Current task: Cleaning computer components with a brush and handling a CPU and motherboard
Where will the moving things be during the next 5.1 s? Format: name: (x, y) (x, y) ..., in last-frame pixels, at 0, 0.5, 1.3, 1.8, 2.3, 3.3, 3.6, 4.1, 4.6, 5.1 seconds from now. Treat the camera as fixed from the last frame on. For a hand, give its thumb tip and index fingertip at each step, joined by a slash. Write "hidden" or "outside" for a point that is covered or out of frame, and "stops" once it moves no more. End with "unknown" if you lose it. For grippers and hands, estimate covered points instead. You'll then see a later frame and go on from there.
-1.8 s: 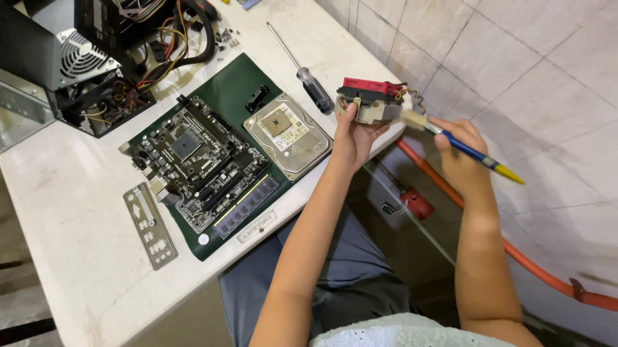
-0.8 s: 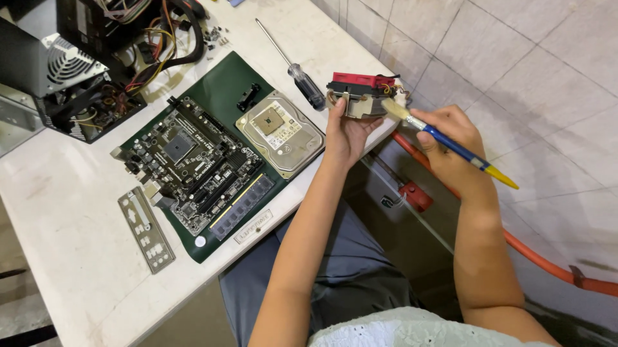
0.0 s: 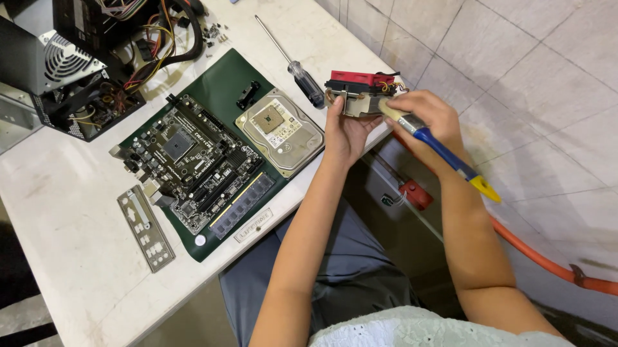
CPU cooler with red fan: (361, 93) (361, 94) (358, 92) (360, 95) (365, 95) (410, 106) (416, 122) (406, 116) (405, 115) (403, 112)
blue and yellow paintbrush: (439, 149) (445, 144) (422, 157) (427, 160) (489, 130) (471, 109) (470, 119) (514, 154) (488, 174) (477, 160)
left hand: (337, 94)/(362, 92) (337, 94)/(360, 92) (337, 97)/(355, 88) (338, 96)/(357, 89) (352, 98)/(342, 92) (411, 134)/(381, 81) (416, 150)/(403, 90) (402, 140)/(391, 96) (404, 139)/(390, 96) (402, 134)/(387, 93)
right hand: (385, 121)/(387, 104) (389, 112)/(387, 102) (377, 131)/(378, 123) (378, 123)/(381, 114) (425, 125)/(428, 103) (445, 117)/(446, 92) (438, 127)/(440, 113) (470, 152)/(478, 133) (427, 164)/(441, 151) (422, 146)/(438, 134)

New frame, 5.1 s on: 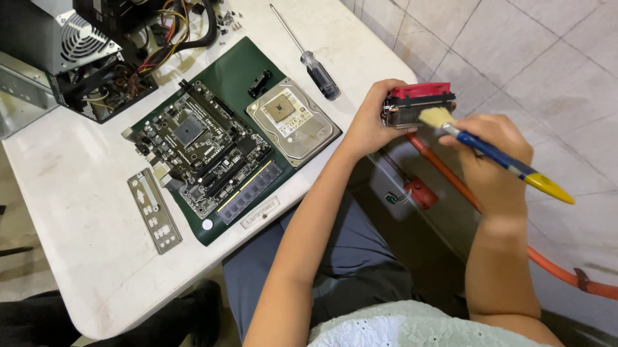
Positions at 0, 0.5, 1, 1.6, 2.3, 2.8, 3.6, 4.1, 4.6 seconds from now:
CPU cooler with red fan: (419, 105) (419, 103) (419, 105) (419, 104) (364, 113) (202, 33) (219, 48) (215, 54) (215, 54)
blue and yellow paintbrush: (495, 155) (481, 152) (479, 151) (487, 151) (499, 126) (318, 52) (324, 32) (323, 62) (251, 84)
left hand: (416, 128)/(404, 86) (411, 125)/(402, 84) (411, 124)/(403, 85) (414, 125)/(401, 83) (368, 154)/(341, 91) (199, 25)/(188, 35) (201, 31)/(201, 63) (193, 55)/(179, 66) (97, 138)/(81, 124)
right hand: (439, 139)/(456, 128) (431, 147)/(439, 139) (427, 150)/(432, 141) (444, 142)/(450, 136) (522, 124)/(505, 117) (345, 61)/(331, 55) (354, 45)/(356, 36) (350, 69)/(356, 58) (297, 123)/(280, 93)

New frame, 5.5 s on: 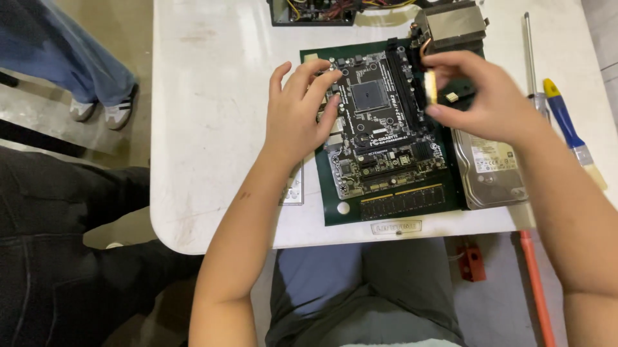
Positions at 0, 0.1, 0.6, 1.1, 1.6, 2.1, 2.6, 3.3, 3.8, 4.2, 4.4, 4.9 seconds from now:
square CPU chip: (431, 88) (410, 82) (362, 86) (362, 88) (369, 90) stops
left hand: (335, 94)/(339, 77) (329, 90)/(331, 69) (310, 81)/(308, 53) (309, 79)/(306, 51) (305, 78)/(303, 50) (304, 75)/(299, 51) (302, 75)/(299, 51) (303, 77)/(299, 52) (303, 76)/(301, 53) stops
right hand: (430, 110)/(424, 62) (408, 105)/(406, 65) (367, 104)/(365, 71) (367, 104)/(366, 71) (380, 108)/(369, 78) (380, 106)/(367, 82) (376, 109)/(369, 84) (372, 105)/(365, 84) (374, 107)/(369, 84) (374, 109)/(369, 81) (375, 111)/(367, 82) (370, 106)/(350, 80)

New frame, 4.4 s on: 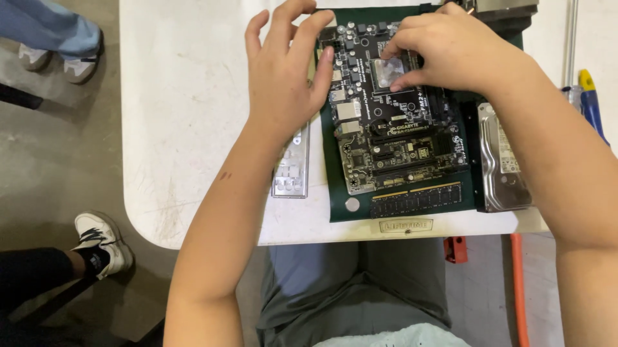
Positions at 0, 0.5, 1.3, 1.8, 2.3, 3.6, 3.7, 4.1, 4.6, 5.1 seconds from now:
left hand: (325, 47)/(328, 19) (326, 45)/(329, 17) (325, 45)/(328, 18) (326, 48)/(330, 21) (327, 48)/(332, 26) (326, 50)/(331, 31) (325, 49)/(330, 31) (325, 50)/(330, 33) stops
right hand: (395, 94)/(389, 58) (392, 88)/(372, 55) (376, 96)/(379, 90) (406, 80)/(403, 78) (420, 76)/(420, 76) (394, 97)/(380, 56) (396, 95)/(380, 56) (399, 90)/(385, 51) (387, 94)/(368, 38) (382, 101)/(370, 40)

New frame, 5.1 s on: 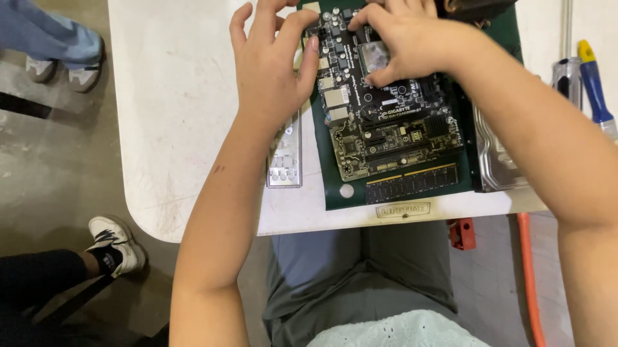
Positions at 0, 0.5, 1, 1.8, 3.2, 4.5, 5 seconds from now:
square CPU chip: (376, 57) (377, 56) (373, 57) (374, 56) (367, 49) (366, 49) (380, 49)
left hand: (312, 38)/(313, 20) (314, 44)/(318, 25) (315, 47)/(318, 29) (375, 75)/(370, 44) (355, 64)/(372, 37) (372, 70)/(353, 38) (373, 69)/(377, 38)
right hand: (371, 86)/(355, 26) (381, 73)/(372, 56) (381, 64)/(387, 63) (531, 158)/(542, 147) (533, 173)/(542, 172) (537, 175)/(546, 173) (535, 174)/(550, 174)

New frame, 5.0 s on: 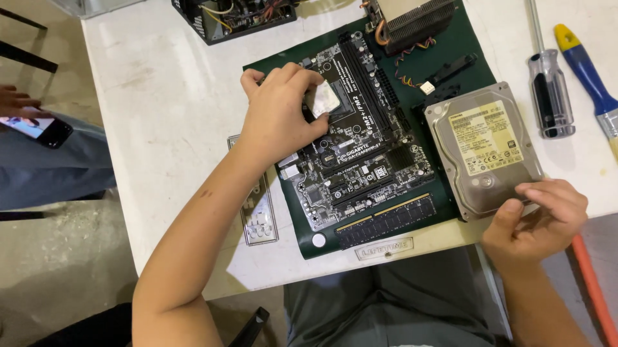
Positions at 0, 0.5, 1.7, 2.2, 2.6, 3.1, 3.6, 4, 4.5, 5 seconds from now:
left hand: (325, 117)/(321, 88) (328, 118)/(326, 89) (326, 122)/(327, 68) (327, 122)/(326, 66) (327, 121)/(327, 70) (325, 123)/(318, 62) (315, 117)/(319, 77) (334, 128)/(323, 61) (339, 115)/(326, 80) (332, 105)/(319, 80)
right hand: (518, 197)/(535, 194) (515, 196)/(529, 194) (513, 196)/(526, 194) (511, 196)/(526, 195) (511, 196)/(524, 195) (510, 200)/(525, 194) (331, 132)/(315, 106) (349, 97)/(358, 95) (350, 94)/(362, 97) (352, 57)/(346, 52)

